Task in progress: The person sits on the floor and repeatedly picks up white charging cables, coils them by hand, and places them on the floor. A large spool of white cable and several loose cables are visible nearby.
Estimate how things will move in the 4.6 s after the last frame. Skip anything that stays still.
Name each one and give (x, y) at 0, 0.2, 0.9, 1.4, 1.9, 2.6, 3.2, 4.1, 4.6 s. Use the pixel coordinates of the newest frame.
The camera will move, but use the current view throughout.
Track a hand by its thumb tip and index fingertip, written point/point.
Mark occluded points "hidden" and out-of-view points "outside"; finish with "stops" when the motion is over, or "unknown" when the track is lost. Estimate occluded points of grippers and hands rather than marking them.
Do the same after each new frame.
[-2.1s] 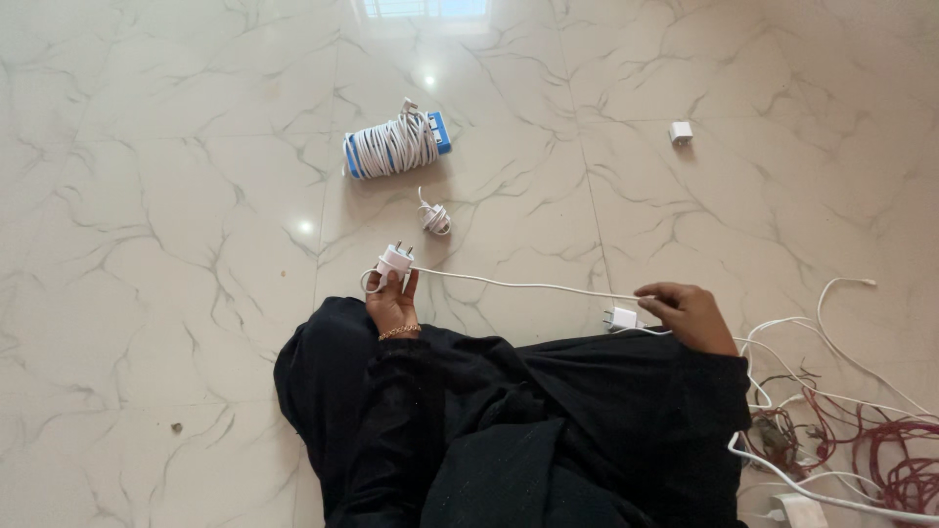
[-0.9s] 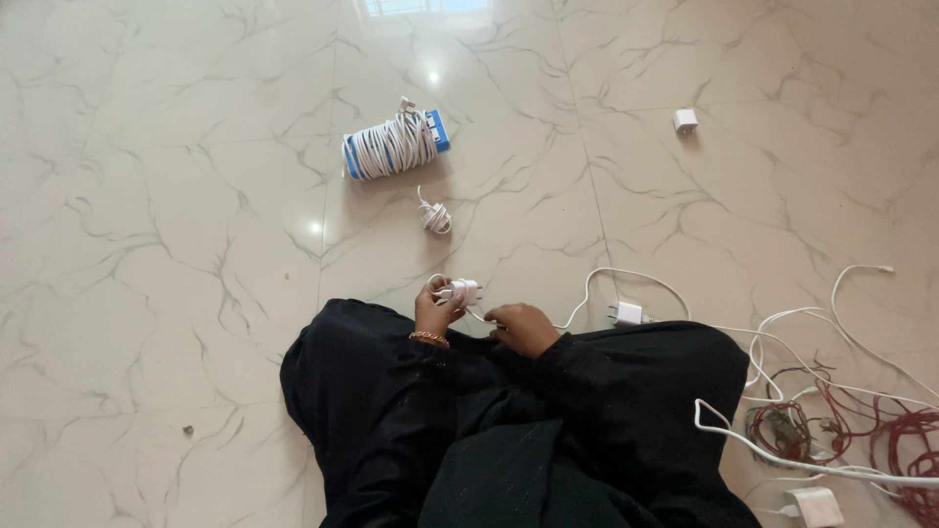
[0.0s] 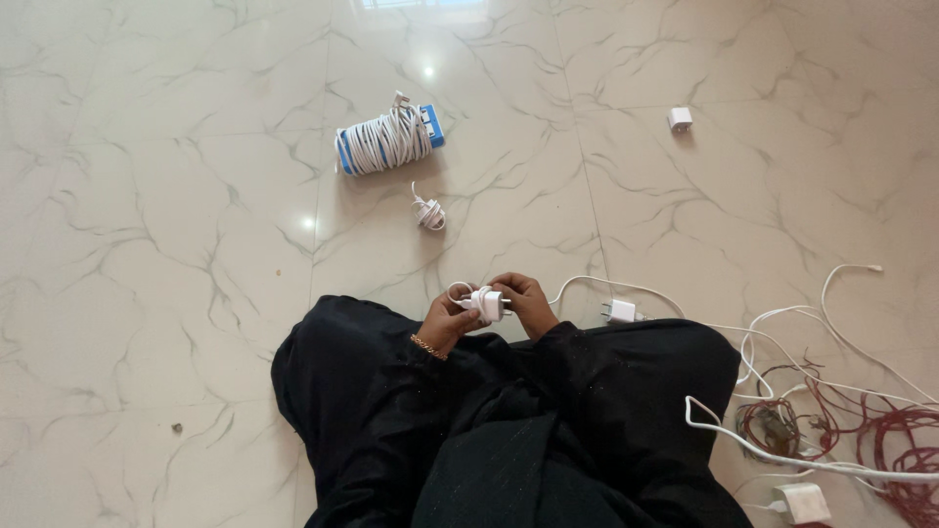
white charger with cable: (487, 304) (479, 292) (466, 287) (437, 277) (498, 317) (494, 306) (494, 311) (484, 301) (485, 302)
left hand: (476, 311)/(475, 293) (469, 301)/(464, 285) (460, 293)/(456, 279) (437, 281)/(423, 270) (490, 327)/(492, 301) (483, 313)/(487, 292) (481, 314)/(489, 296) (476, 309)/(476, 289) (478, 311)/(477, 291)
right hand: (497, 287)/(492, 287) (492, 293)/(482, 278) (471, 337)/(468, 290) (480, 323)/(476, 315) (509, 301)/(505, 295) (511, 288)/(503, 289) (514, 287)/(506, 287) (494, 316)/(484, 314) (496, 318)/(480, 293)

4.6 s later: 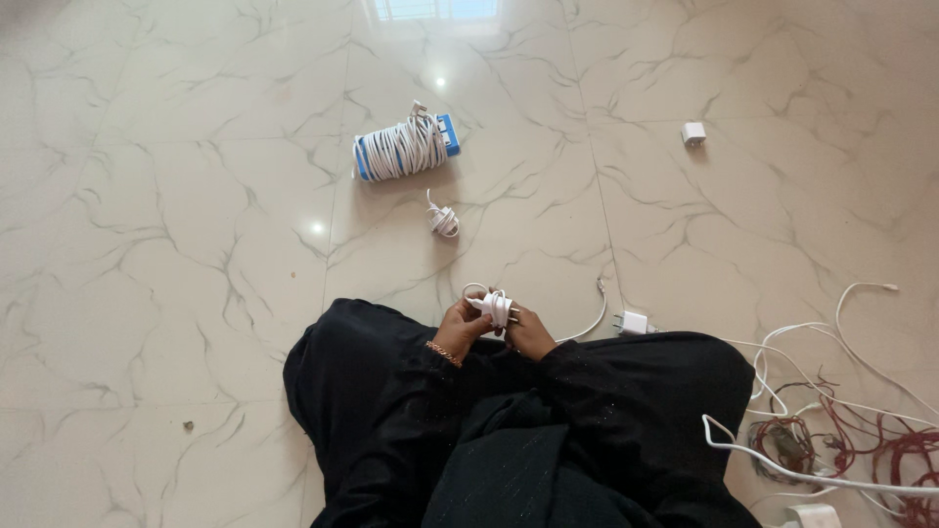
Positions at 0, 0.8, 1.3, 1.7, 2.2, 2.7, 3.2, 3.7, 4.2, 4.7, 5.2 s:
white charger with cable: (497, 308) (452, 282) (512, 325) (487, 302) (460, 284) (482, 294) (510, 317) (454, 288) (467, 291) (488, 304) (505, 315)
left hand: (490, 316)/(490, 297) (454, 290)/(439, 274) (502, 335)/(503, 309) (484, 311)/(476, 291) (462, 296)/(447, 279) (476, 305)/(468, 286) (503, 328)/(501, 305) (453, 295)/(444, 285) (464, 300)/(454, 285) (478, 310)/(478, 293) (494, 319)/(495, 301)
right hand: (508, 324)/(492, 299) (485, 339)/(475, 322) (518, 299)/(516, 299) (505, 302)/(497, 290) (473, 342)/(467, 321) (529, 298)/(520, 295) (543, 282)/(534, 279) (464, 399)/(456, 397) (537, 300)/(527, 296) (493, 327)/(487, 310) (519, 298)/(515, 292)

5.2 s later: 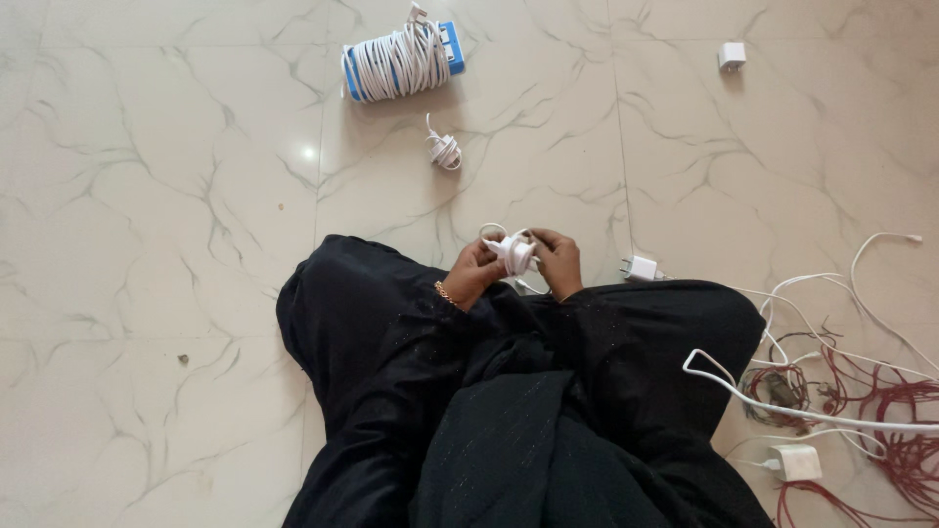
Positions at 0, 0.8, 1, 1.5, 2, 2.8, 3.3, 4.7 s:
white charger with cable: (515, 254) (507, 244) (511, 252) (517, 252) (515, 255) (491, 233) stops
left hand: (504, 259)/(506, 239) (499, 250)/(497, 232) (502, 257)/(501, 237) (508, 263)/(507, 239) (507, 265)/(506, 240) (493, 243)/(481, 226) (493, 240)/(488, 226) (487, 232)/(493, 229)
right hand: (532, 236)/(527, 229) (532, 245)/(528, 237) (532, 248)/(528, 239) (540, 250)/(540, 245) (531, 234)/(531, 227) (494, 265)/(491, 262) (509, 250)/(512, 240) (511, 248)/(506, 234)

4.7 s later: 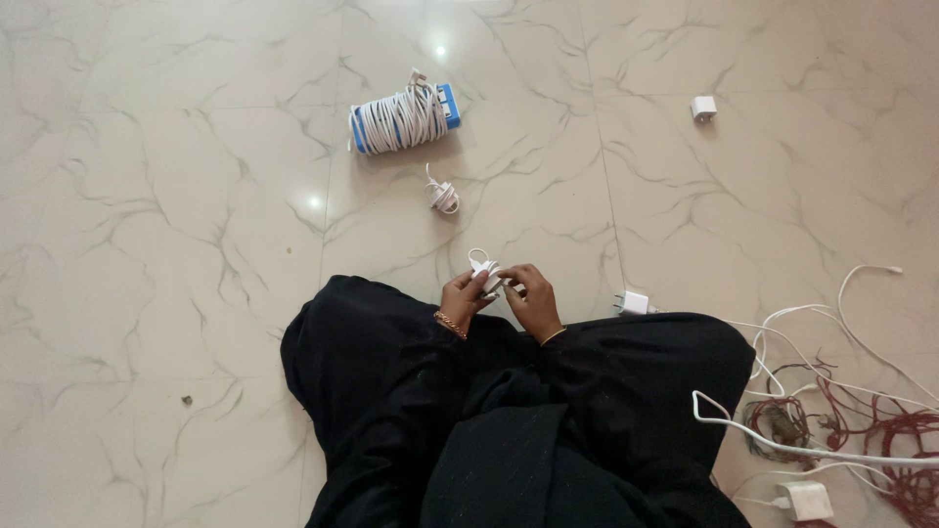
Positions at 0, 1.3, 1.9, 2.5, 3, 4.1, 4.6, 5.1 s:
white charger with cable: (489, 276) (498, 282) (497, 286) (501, 288) (503, 285) (489, 183) stops
white charger with cable: (635, 302) (635, 302) (635, 302) (635, 302) (635, 302) hidden hidden (562, 272)
left hand: (483, 272)/(489, 270) (494, 280)/(496, 276) (496, 286)/(496, 282) (489, 279)/(493, 283) (494, 278)/(496, 279) (498, 196)/(476, 183) (499, 191)/(469, 178) (534, 271)/(544, 272)
right hand: (506, 287)/(501, 274) (510, 285)/(512, 275) (509, 287)/(514, 282) (503, 294)/(506, 281) (508, 290)/(513, 282) (604, 298)/(609, 282) (620, 326)/(626, 314) (559, 296)/(564, 263)

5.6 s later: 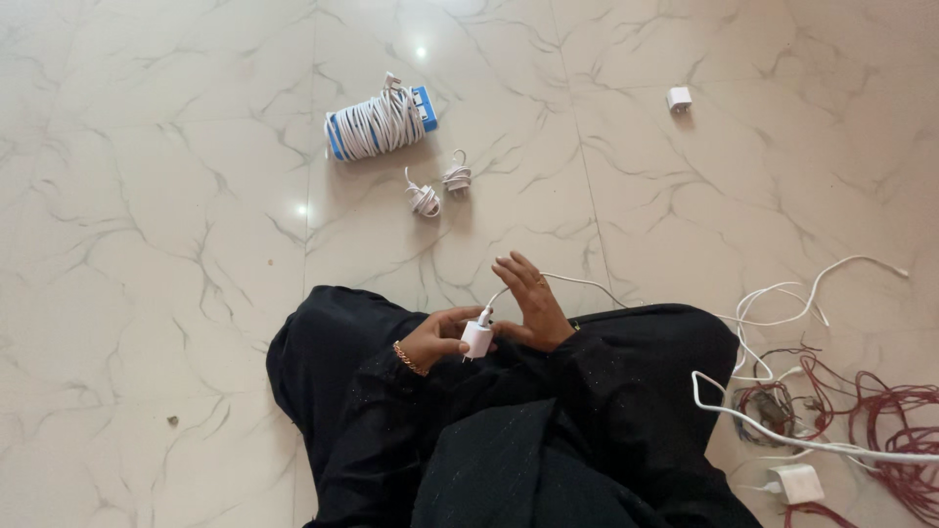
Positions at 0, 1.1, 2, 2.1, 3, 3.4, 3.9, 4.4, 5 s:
white charger with cable: (477, 339) (478, 312) (496, 302) (486, 306) (493, 296) (496, 304) stops
left hand: (467, 351)/(490, 312) (466, 312)/(468, 296) (481, 298)/(480, 279) (476, 295)/(477, 281) (487, 294)/(488, 280) (487, 301)/(489, 282) (486, 303)/(488, 278) (483, 304)/(491, 294) (480, 296)/(486, 291)
right hand: (490, 328)/(497, 268) (496, 313)/(495, 310) (524, 283)/(502, 283) (501, 301)/(493, 285) (501, 305)/(496, 283) (524, 278)/(516, 268) (503, 314)/(496, 290) (505, 320)/(496, 294) (501, 318)/(498, 277)

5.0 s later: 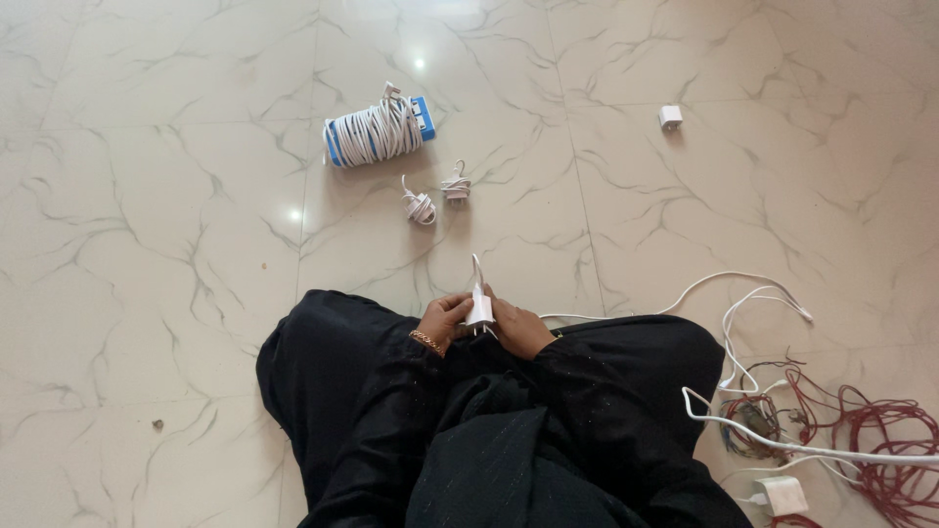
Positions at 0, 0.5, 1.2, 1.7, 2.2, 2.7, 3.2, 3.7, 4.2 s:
white charger with cable: (480, 311) (482, 310) (481, 317) (455, 291) (455, 292) (472, 298) (473, 310) (461, 285) (477, 302)
left hand: (469, 301)/(476, 297) (474, 309)/(479, 296) (478, 318)/(483, 299) (456, 295)/(449, 275) (457, 296)/(450, 277) (468, 307)/(463, 285) (466, 308)/(466, 288) (451, 291)/(448, 273) (473, 305)/(465, 283)
right hand: (489, 323)/(488, 282) (496, 324)/(488, 291) (492, 327)/(486, 315) (482, 324)/(476, 307) (478, 339)/(469, 313) (481, 306)/(478, 300) (485, 316)/(487, 316) (487, 305)/(477, 304) (474, 348)/(478, 339)

